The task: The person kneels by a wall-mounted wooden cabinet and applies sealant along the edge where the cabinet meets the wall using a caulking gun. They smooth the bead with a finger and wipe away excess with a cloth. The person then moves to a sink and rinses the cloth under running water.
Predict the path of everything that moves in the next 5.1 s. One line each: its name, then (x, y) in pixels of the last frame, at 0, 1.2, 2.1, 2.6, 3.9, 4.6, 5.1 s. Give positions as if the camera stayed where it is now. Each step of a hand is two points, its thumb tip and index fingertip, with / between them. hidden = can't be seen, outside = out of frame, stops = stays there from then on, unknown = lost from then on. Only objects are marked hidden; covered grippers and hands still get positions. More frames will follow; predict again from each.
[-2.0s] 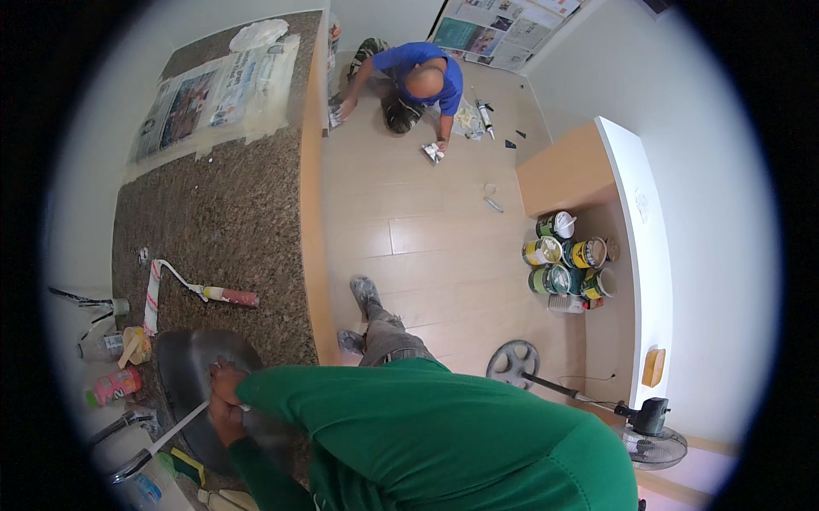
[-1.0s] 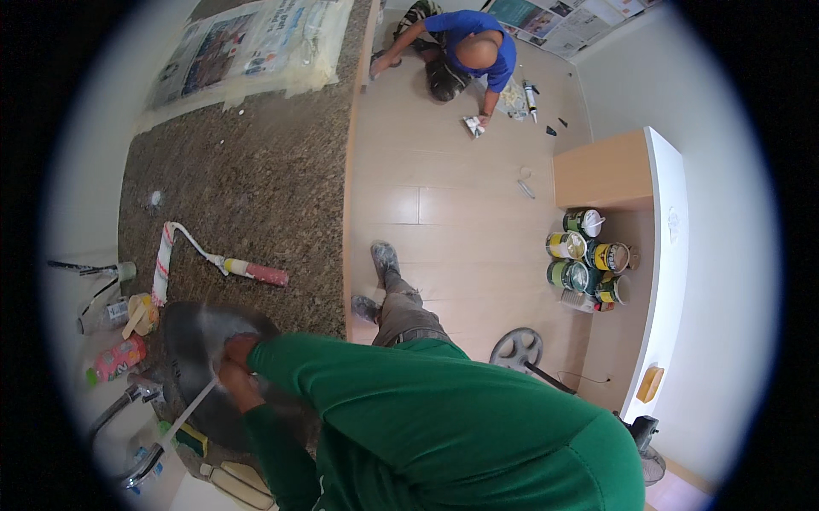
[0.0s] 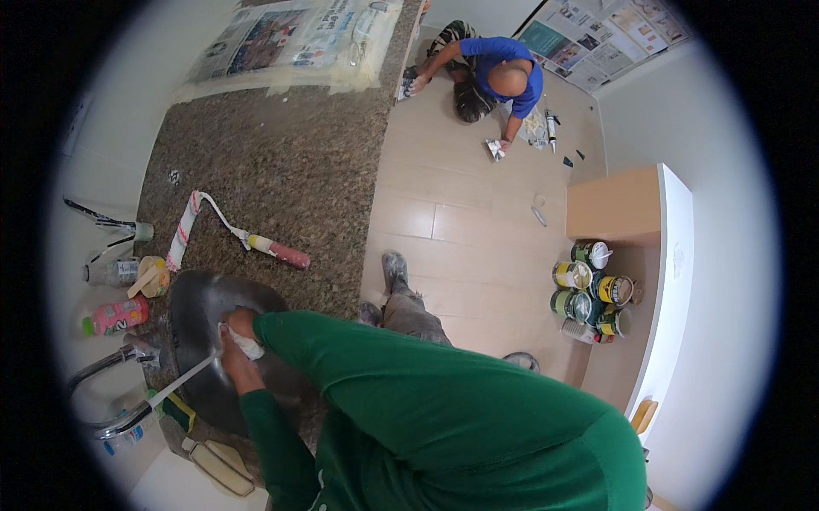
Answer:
white cloth: (247, 344) (262, 326) (241, 343) (236, 337) (249, 325) (260, 327) (264, 321)
left hand: (224, 331)/(230, 328) (236, 313)/(248, 312) (232, 313)/(237, 308) (240, 307)/(240, 301) (231, 311)/(226, 314) (239, 331)/(245, 329) (236, 312)/(244, 304)
right hand: (221, 321)/(231, 318) (232, 295)/(238, 312) (239, 312)/(244, 316) (254, 337)/(233, 316) (243, 320)/(243, 323) (244, 316)/(247, 309) (248, 318)/(252, 321)

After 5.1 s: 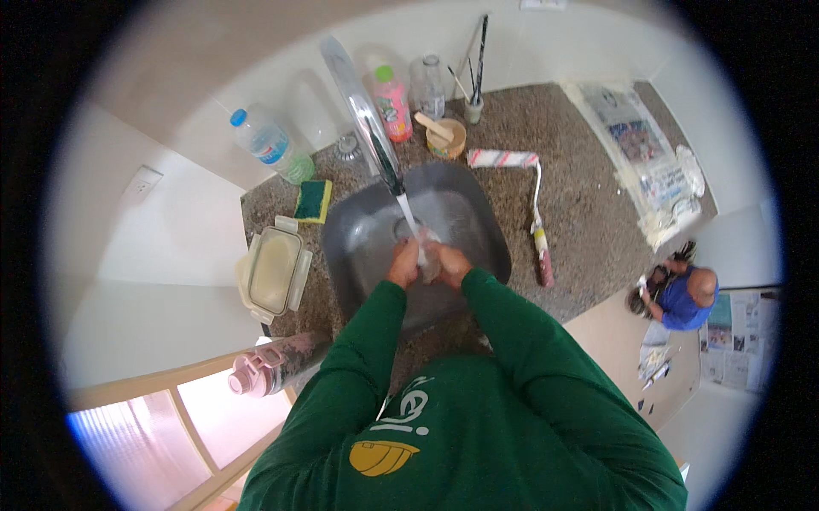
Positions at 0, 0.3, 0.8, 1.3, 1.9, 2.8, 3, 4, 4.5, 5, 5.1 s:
white cloth: (429, 259) (433, 258) (426, 265) (437, 243) (431, 241) (432, 238) (430, 235) (427, 236) stops
left hand: (422, 231)/(430, 234) (416, 233)/(420, 231) (418, 244)/(415, 238) (420, 239)/(413, 235) (390, 147)/(380, 150) (400, 211)/(381, 207) (414, 215)/(406, 216) (410, 226)/(425, 221) (395, 230)/(417, 217) stops
right hand: (427, 245)/(420, 248) (423, 252)/(419, 258) (413, 280)/(414, 278) (433, 246)/(429, 228) (432, 244)/(431, 229) (426, 225)/(428, 219) (420, 212)/(418, 218) (411, 179)/(410, 173) (372, 134)/(368, 141) (371, 127)/(364, 138) (373, 126)/(365, 137)

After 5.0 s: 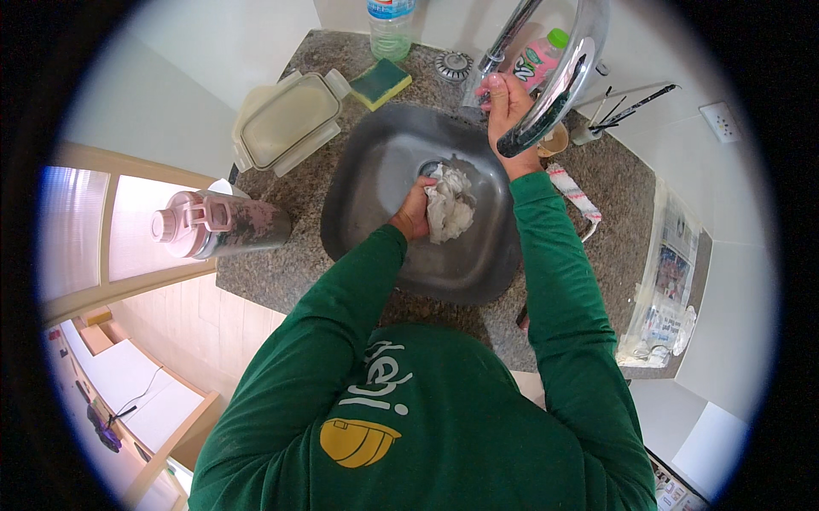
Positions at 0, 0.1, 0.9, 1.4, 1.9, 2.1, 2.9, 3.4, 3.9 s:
white cloth: (448, 203) (449, 204) (445, 196) (445, 199) (449, 200) (448, 185) (463, 200) (452, 191) (446, 203)
left hand: (435, 179)/(461, 183) (435, 178)/(461, 184) (433, 176)/(454, 177) (437, 175)/(432, 174) (457, 168)/(455, 168) (451, 163)/(454, 171) (475, 180)/(477, 180) (455, 171)/(459, 170) (452, 166)/(440, 160)
right hand: (503, 76)/(485, 80) (504, 77)/(487, 80) (489, 147)/(494, 134) (448, 189)/(447, 182) (446, 197)/(450, 190) (452, 187)/(455, 180) (448, 200)/(438, 197) (440, 216)/(442, 204) (456, 191)/(460, 187)

